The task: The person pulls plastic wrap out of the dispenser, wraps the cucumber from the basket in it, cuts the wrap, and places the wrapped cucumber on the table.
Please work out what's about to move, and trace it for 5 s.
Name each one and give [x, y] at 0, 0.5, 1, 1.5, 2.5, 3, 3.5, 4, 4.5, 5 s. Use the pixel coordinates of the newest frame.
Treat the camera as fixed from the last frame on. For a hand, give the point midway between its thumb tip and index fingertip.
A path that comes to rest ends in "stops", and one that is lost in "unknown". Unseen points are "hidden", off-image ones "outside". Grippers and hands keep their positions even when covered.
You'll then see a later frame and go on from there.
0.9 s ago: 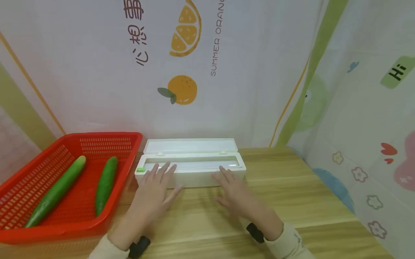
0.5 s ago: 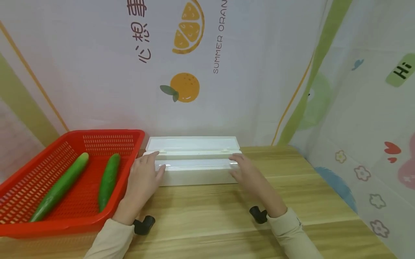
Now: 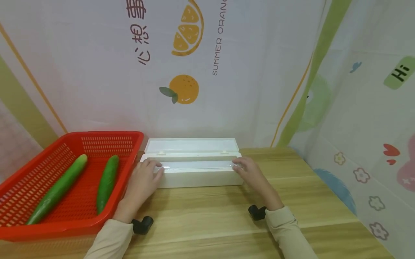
clear plastic wrap sheet: [194, 166] [195, 167] [195, 166] [196, 163] [197, 162] [195, 161] [195, 160] [195, 159] [195, 156] [195, 153]
left hand: [158, 168] [158, 168] [159, 165] [160, 161] [160, 162] [150, 162] [148, 161] [147, 155] [146, 149] [144, 144]
right hand: [229, 166] [230, 167] [228, 166] [230, 161] [231, 159] [232, 159] [233, 156] [235, 151] [238, 146] [241, 142]

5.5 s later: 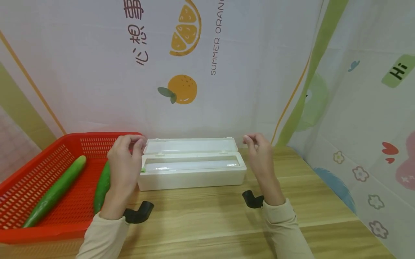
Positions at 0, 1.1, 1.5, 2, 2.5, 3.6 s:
clear plastic wrap sheet: [194, 152] [193, 148] [194, 147] [194, 145] [195, 148] [198, 175]
left hand: [138, 140] [133, 134] [132, 131] [129, 129] [132, 130] [138, 176]
right hand: [242, 138] [248, 132] [250, 131] [253, 129] [255, 129] [263, 169]

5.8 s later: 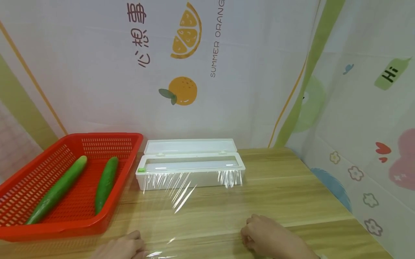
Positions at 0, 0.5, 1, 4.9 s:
dark green cucumber: [106, 185] [106, 185] [106, 185] [110, 178]
right hand: [246, 246] [250, 247] [238, 236] [98, 234]

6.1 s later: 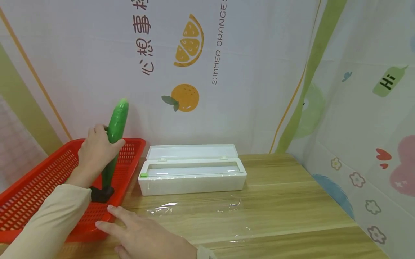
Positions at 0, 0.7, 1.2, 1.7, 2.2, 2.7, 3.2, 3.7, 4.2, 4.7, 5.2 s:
dark green cucumber: [113, 146] [161, 151] [185, 204] [195, 212] [195, 214] [195, 217] stops
clear plastic wrap sheet: [196, 215] [196, 215] [196, 215] [196, 215] [196, 215] [196, 215] [196, 215] [196, 215] [196, 215] [193, 209] [193, 207]
left hand: [111, 136] [159, 149] [192, 202] [193, 213] [172, 218] [168, 222] [168, 223] [171, 221] stops
right hand: [101, 240] [142, 237] [206, 209] [215, 212] [216, 215] [218, 217] [218, 220] [219, 216] [214, 225] [213, 245] [215, 238]

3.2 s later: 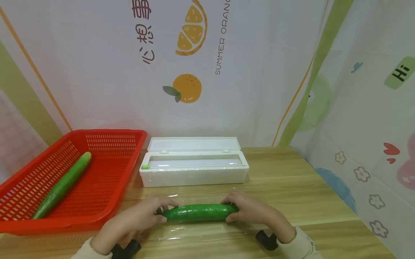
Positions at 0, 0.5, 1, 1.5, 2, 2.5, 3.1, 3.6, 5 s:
clear plastic wrap sheet: [196, 209] [196, 209] [196, 209] [196, 207] [197, 205] [197, 201] [198, 198] stops
left hand: [170, 215] [173, 213] [173, 214] [172, 213] [173, 213] [178, 226] [175, 215] [174, 211] [171, 207]
right hand: [220, 213] [221, 209] [216, 218] [215, 237] [217, 230] [214, 218] [213, 212] [227, 210] [228, 201]

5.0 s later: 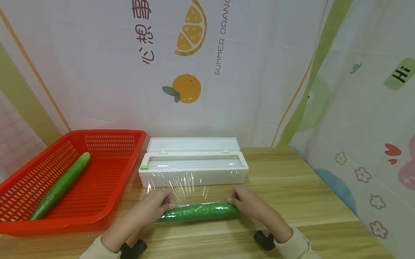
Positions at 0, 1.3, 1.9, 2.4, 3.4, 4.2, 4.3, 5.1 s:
dark green cucumber: [198, 212] [198, 211] [199, 210] [198, 210] [196, 208] [194, 204] [194, 203] [193, 200]
left hand: [170, 207] [177, 207] [180, 215] [179, 212] [178, 210] [175, 207] [175, 206] [172, 199]
right hand: [227, 202] [223, 202] [224, 201] [215, 204] [213, 208] [213, 203] [214, 203] [215, 197]

